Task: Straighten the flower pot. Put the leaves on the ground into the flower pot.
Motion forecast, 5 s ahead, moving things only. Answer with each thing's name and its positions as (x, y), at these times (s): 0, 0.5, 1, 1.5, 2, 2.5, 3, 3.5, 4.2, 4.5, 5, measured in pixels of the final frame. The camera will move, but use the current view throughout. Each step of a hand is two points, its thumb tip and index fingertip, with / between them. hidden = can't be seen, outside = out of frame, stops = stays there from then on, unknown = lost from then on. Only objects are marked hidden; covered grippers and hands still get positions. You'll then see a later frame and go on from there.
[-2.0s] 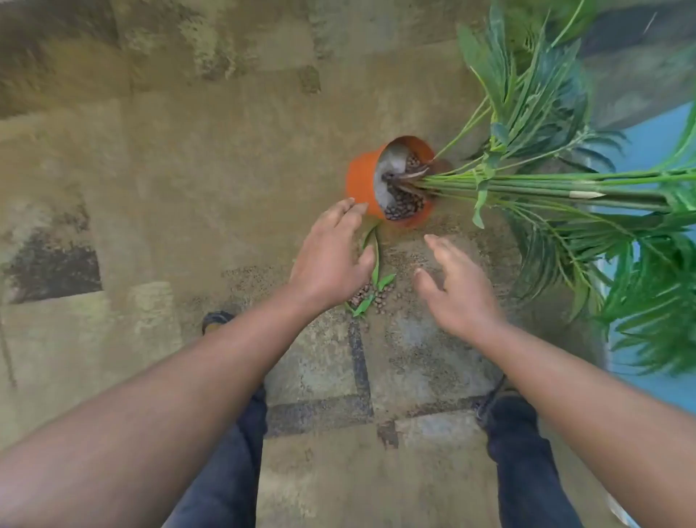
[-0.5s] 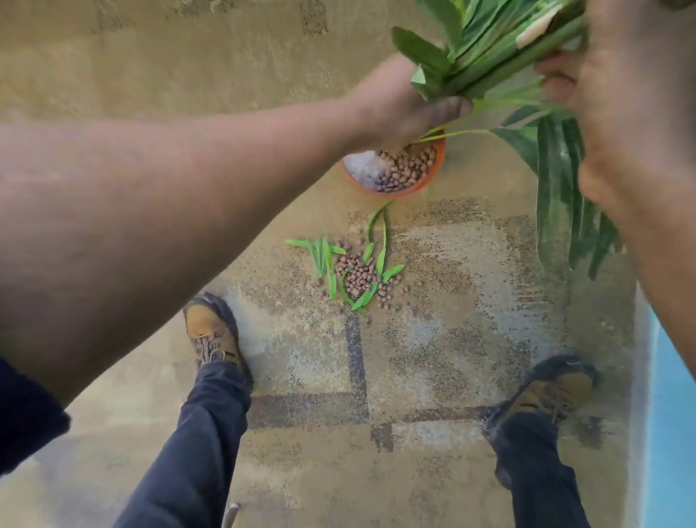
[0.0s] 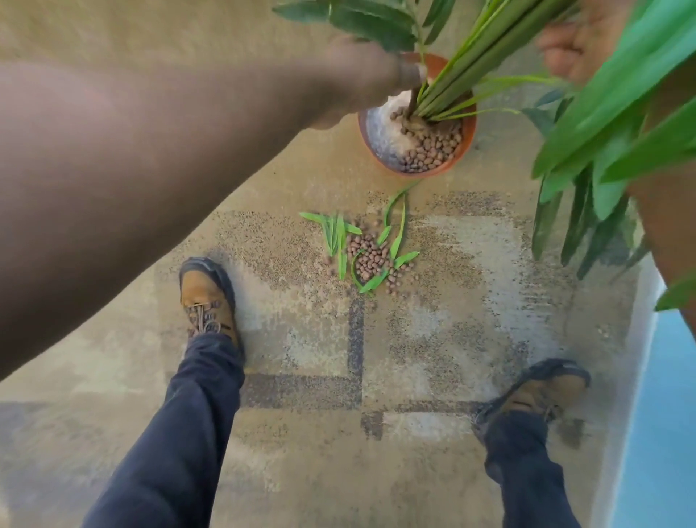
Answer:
loose green leaf: (400, 262) (400, 262) (400, 262) (395, 270) (401, 277) (403, 158) (400, 114) (388, 112) stops
loose green leaf: (329, 222) (329, 222) (329, 222) (329, 222) (329, 222) (329, 222) (329, 222) (329, 222) (344, 215) (371, 159) (379, 138)

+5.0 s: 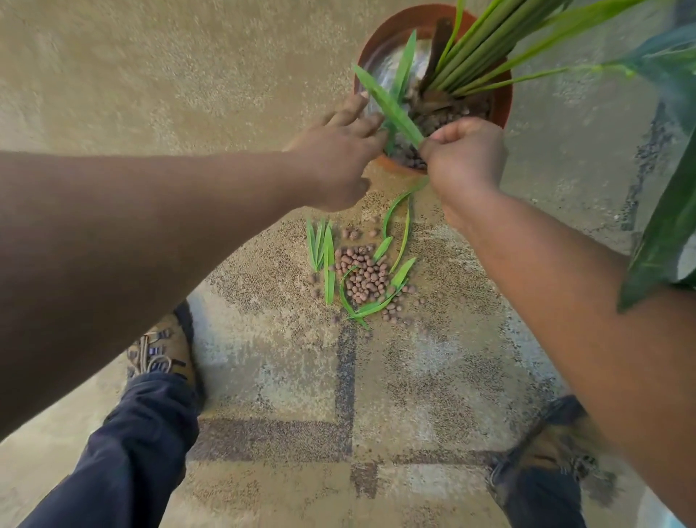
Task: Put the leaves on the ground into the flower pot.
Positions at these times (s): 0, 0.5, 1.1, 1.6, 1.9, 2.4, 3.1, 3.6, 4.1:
loose green leaf: (389, 107) (381, 105) (380, 129) stops
loose green leaf: (328, 265) (328, 265) (328, 265) (334, 281) (325, 280) (329, 286) (338, 232) (392, 48) (395, 84)
loose green leaf: (376, 306) (376, 306) (376, 306) (381, 301) (382, 312) (390, 288) (409, 255) (465, 136) (432, 130)
left hand: (368, 177)/(385, 118) (362, 172)/(395, 105) (329, 276)/(330, 247) (324, 275)/(328, 246) (319, 266)/(322, 248) (310, 268)/(316, 251) (346, 212)/(352, 212) (397, 97)/(399, 59) (392, 135)/(394, 79)
right hand: (424, 142)/(426, 142) (417, 158)/(399, 151) (408, 287)/(405, 269) (400, 280)/(395, 263) (401, 276)/(398, 268) (400, 260)/(410, 238) (438, 216)/(436, 209) (523, 88)/(522, 86) (466, 124)/(482, 89)

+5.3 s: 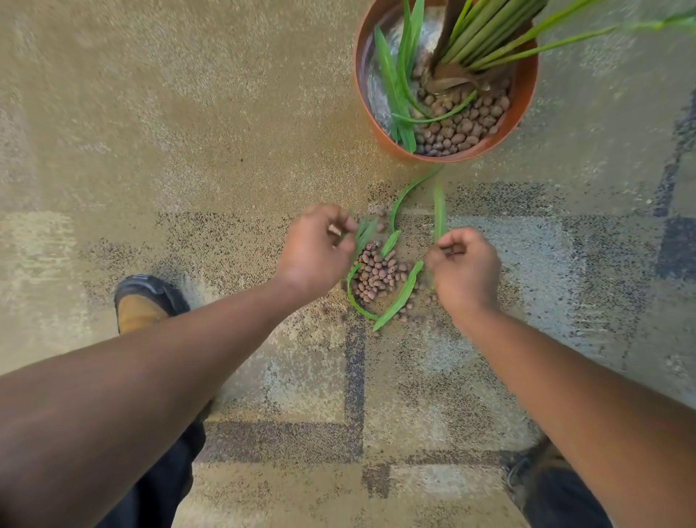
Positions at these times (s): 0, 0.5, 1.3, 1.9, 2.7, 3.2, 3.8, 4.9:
green leaf sprig: (362, 235) (403, 83) (406, 70) stops
thin green leaf: (439, 213) (428, 93) (424, 102) stops
curled green leaf: (352, 297) (352, 297) (352, 297) (354, 315) (404, 5) (390, 85) (378, 94) hidden
loose green leaf: (400, 297) (400, 297) (400, 297) (405, 307) (482, 112) (463, 112) (465, 124) (465, 124)
long curved green leaf: (403, 193) (403, 193) (403, 193) (403, 193) (403, 193) (403, 193) (410, 189) (419, 23)
small green leaf: (390, 243) (390, 243) (390, 243) (390, 243) (390, 243) (390, 243) (400, 227) (463, 106)
left hand: (346, 231)/(357, 229) (392, 99)/(405, 55) (362, 222)/(361, 203) (351, 292)/(350, 278) (409, 68)/(401, 10) (390, 122)/(389, 118) (398, 235)/(409, 209) (412, 84)/(418, 76)
right hand: (435, 252)/(439, 241) (434, 129)/(431, 95) (429, 254)/(424, 251) (408, 287)/(407, 276) (539, 61)/(549, 31) (501, 121)/(513, 93) (391, 259)/(391, 250) (496, 103)/(505, 81)

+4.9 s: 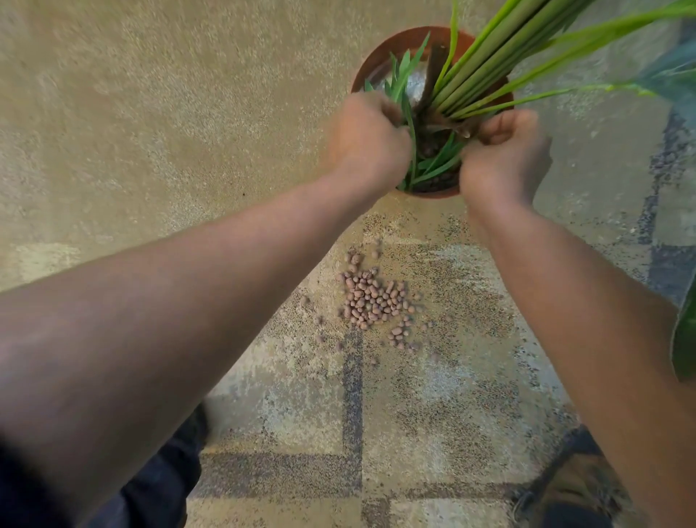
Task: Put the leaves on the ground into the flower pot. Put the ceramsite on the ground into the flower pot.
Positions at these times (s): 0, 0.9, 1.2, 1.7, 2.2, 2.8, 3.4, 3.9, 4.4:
long curved green leaf: (405, 78) (380, 133) stops
handful of brown clay pebbles: hidden hidden (405, 308) (401, 306) (398, 299) (401, 303) (404, 303) (412, 294) (448, 176)
handful of brown clay pebbles: hidden hidden hidden hidden hidden (354, 276) (340, 275) (334, 273) (398, 149)
left hand: (400, 130)/(406, 124) (320, 342)/(319, 306) (320, 326)/(320, 304) (303, 318)/(324, 315) (341, 286)/(359, 265) (342, 294)/(359, 265) (341, 278)/(346, 279) (345, 280)/(352, 273) (390, 159)/(406, 142)
right hand: (478, 146)/(484, 128) (399, 340)/(416, 303) (397, 319)/(408, 308) (398, 321)/(402, 297) (393, 306)/(396, 298) (396, 310)/(398, 305) (397, 311)/(398, 310) (398, 301)/(399, 296) (427, 177)/(432, 167)

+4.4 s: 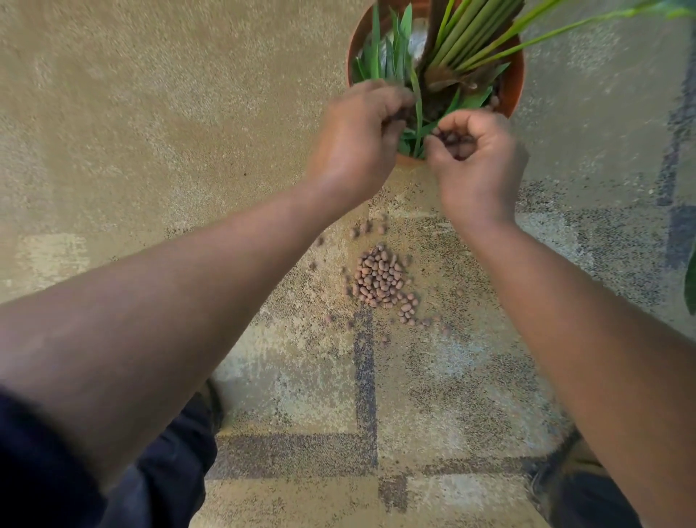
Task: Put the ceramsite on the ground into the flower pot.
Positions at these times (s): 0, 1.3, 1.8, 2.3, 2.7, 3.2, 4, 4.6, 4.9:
handful of brown clay pebbles: (454, 142) (441, 133) hidden hidden hidden hidden hidden hidden hidden
handful of brown clay pebbles: (369, 226) (369, 226) (360, 232) (360, 226) (387, 193) (439, 133) (412, 132) hidden hidden
handful of brown clay pebbles: hidden hidden (323, 252) (326, 257) (325, 249) (407, 116) (381, 120) hidden hidden
left hand: (393, 119)/(409, 101) (320, 275)/(323, 238) (308, 255)/(321, 252) (315, 256)/(328, 248) (314, 248)/(330, 246) (389, 115)/(404, 99) (350, 261)/(350, 233) (346, 327)/(343, 316) (341, 324)/(348, 325)
right hand: (433, 138)/(437, 128) (369, 245)/(366, 210) (370, 236)/(365, 236) (357, 234)/(354, 231) (355, 243)/(344, 238) (413, 137)/(420, 120) (416, 279)/(419, 266) (397, 319)/(402, 320) (397, 325)/(398, 325)

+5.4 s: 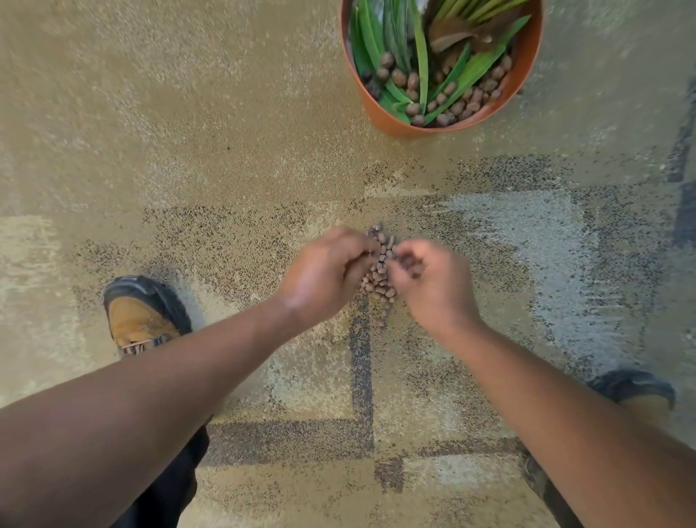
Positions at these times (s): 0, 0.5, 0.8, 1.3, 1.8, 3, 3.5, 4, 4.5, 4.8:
handful of brown clay pebbles: (409, 265) (449, 107) (445, 112) hidden hidden hidden hidden hidden hidden hidden
handful of brown clay pebbles: (368, 257) (406, 87) (384, 90) hidden hidden hidden hidden hidden hidden hidden
handful of brown clay pebbles: hidden hidden hidden (431, 278) (504, 275) (430, 306) (423, 290) (455, 102) (443, 106) hidden
handful of brown clay pebbles: hidden hidden hidden hidden (377, 305) (389, 295) (378, 213) (403, 100) (394, 85) hidden
left hand: (369, 254)/(374, 251) (394, 92)/(402, 84) (394, 157)/(398, 136) (385, 334)/(387, 311) (374, 324)/(385, 320) (386, 292)/(391, 297) (388, 206)/(395, 204) (405, 109)/(406, 86) (346, 276)/(350, 249) (345, 285)/(348, 265)
right hand: (394, 263)/(392, 266) (426, 107)/(438, 93) (459, 201)/(458, 191) (428, 286)/(430, 270) (492, 278)/(490, 274) (423, 311)/(424, 314) (423, 291)/(423, 297) (445, 96)/(465, 65) (444, 273)/(446, 262) (421, 296)/(417, 291)

